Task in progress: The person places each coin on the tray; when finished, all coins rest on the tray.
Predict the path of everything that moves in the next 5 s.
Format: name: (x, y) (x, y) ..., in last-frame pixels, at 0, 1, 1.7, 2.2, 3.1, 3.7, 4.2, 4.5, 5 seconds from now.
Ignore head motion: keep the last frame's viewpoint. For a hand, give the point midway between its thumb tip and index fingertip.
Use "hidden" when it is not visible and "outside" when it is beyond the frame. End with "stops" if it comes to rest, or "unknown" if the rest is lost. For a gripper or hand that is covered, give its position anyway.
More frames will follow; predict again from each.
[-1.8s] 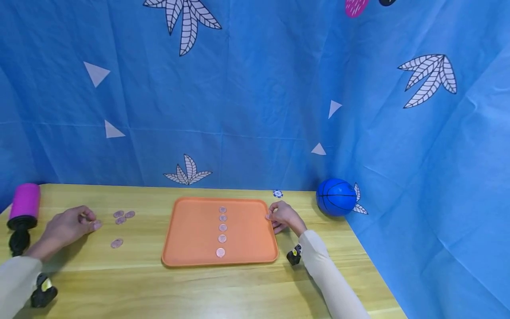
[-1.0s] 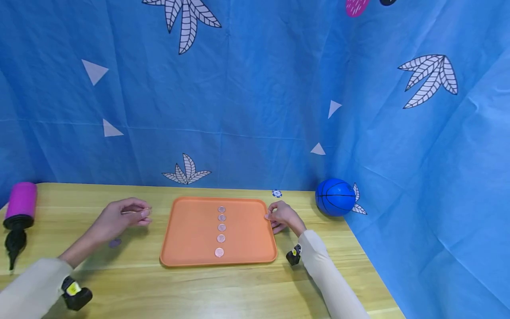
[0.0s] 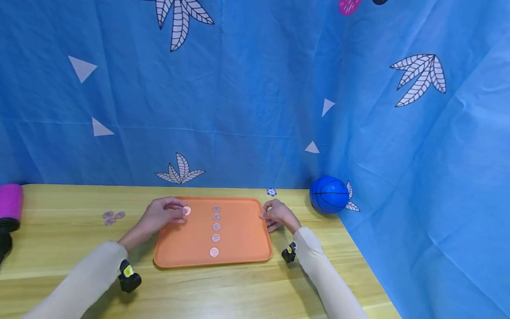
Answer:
silver coin: (186, 211) (203, 212) stops
left hand: (190, 208) (204, 210) (204, 211) (198, 206) (135, 197) (117, 204) (110, 211) (114, 213) (113, 214)

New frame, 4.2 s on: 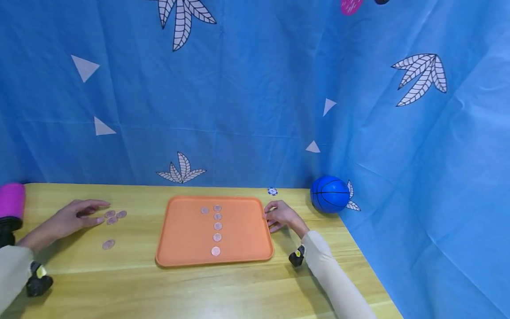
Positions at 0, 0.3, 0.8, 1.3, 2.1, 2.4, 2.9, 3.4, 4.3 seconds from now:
silver coin: (110, 214) (110, 214) (109, 215) (107, 211) (158, 200) (175, 204) (195, 221) (204, 220) (204, 217)
left hand: (111, 210) (115, 212) (115, 213) (114, 206) (162, 196) (178, 201) (197, 218) (203, 218) (203, 216)

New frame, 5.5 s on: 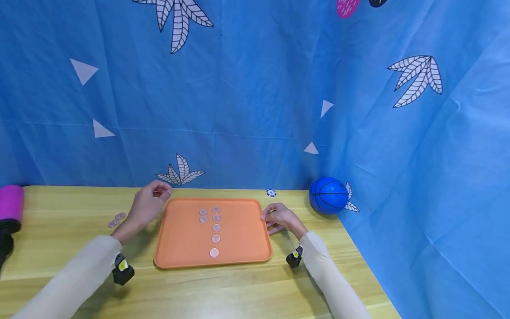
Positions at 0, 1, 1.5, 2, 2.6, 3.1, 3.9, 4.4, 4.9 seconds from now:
silver coin: (114, 223) (114, 223) (114, 223) (114, 222) (110, 221) (138, 211) (190, 222) (203, 229) (205, 228)
left hand: (174, 190) (101, 205) (115, 217) (119, 221) (115, 218) (143, 208) (192, 219) (207, 225) (207, 225)

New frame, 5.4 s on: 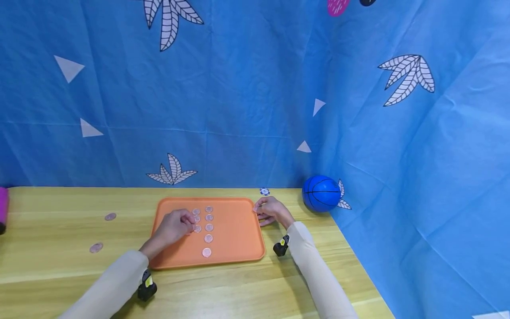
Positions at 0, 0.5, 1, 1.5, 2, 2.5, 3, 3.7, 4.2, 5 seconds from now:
silver coin: (110, 216) (110, 216) (110, 216) (110, 216) (110, 216) (110, 216) (110, 217) (108, 216) (118, 217) (158, 214)
left hand: (195, 225) (197, 224) (198, 218) (173, 201) (136, 196) (122, 214) (116, 214) (111, 216) (120, 214) (162, 211)

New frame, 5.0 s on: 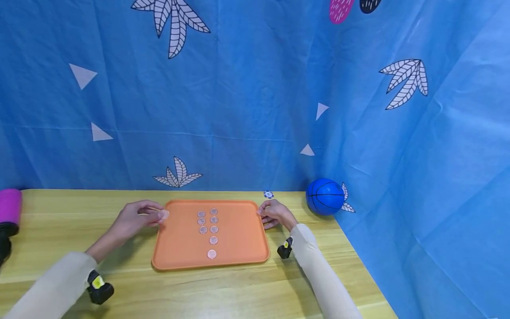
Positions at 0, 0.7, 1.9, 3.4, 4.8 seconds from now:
silver coin: (164, 214) (199, 232) (202, 240) stops
left hand: (168, 212) (201, 231) (204, 234) (145, 211) (114, 245)

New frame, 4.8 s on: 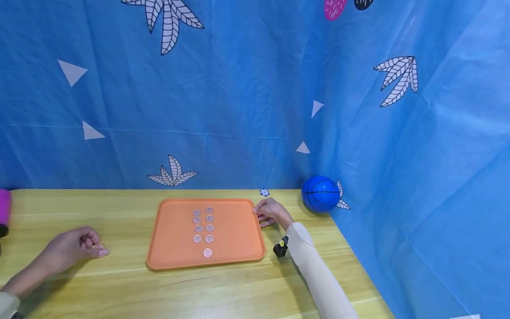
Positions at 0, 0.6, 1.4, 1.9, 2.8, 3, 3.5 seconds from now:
silver coin: (99, 247) (107, 238) (169, 235) (192, 246) (195, 252) stops
left hand: (107, 245) (113, 234) (173, 231) (193, 244) (197, 250) stops

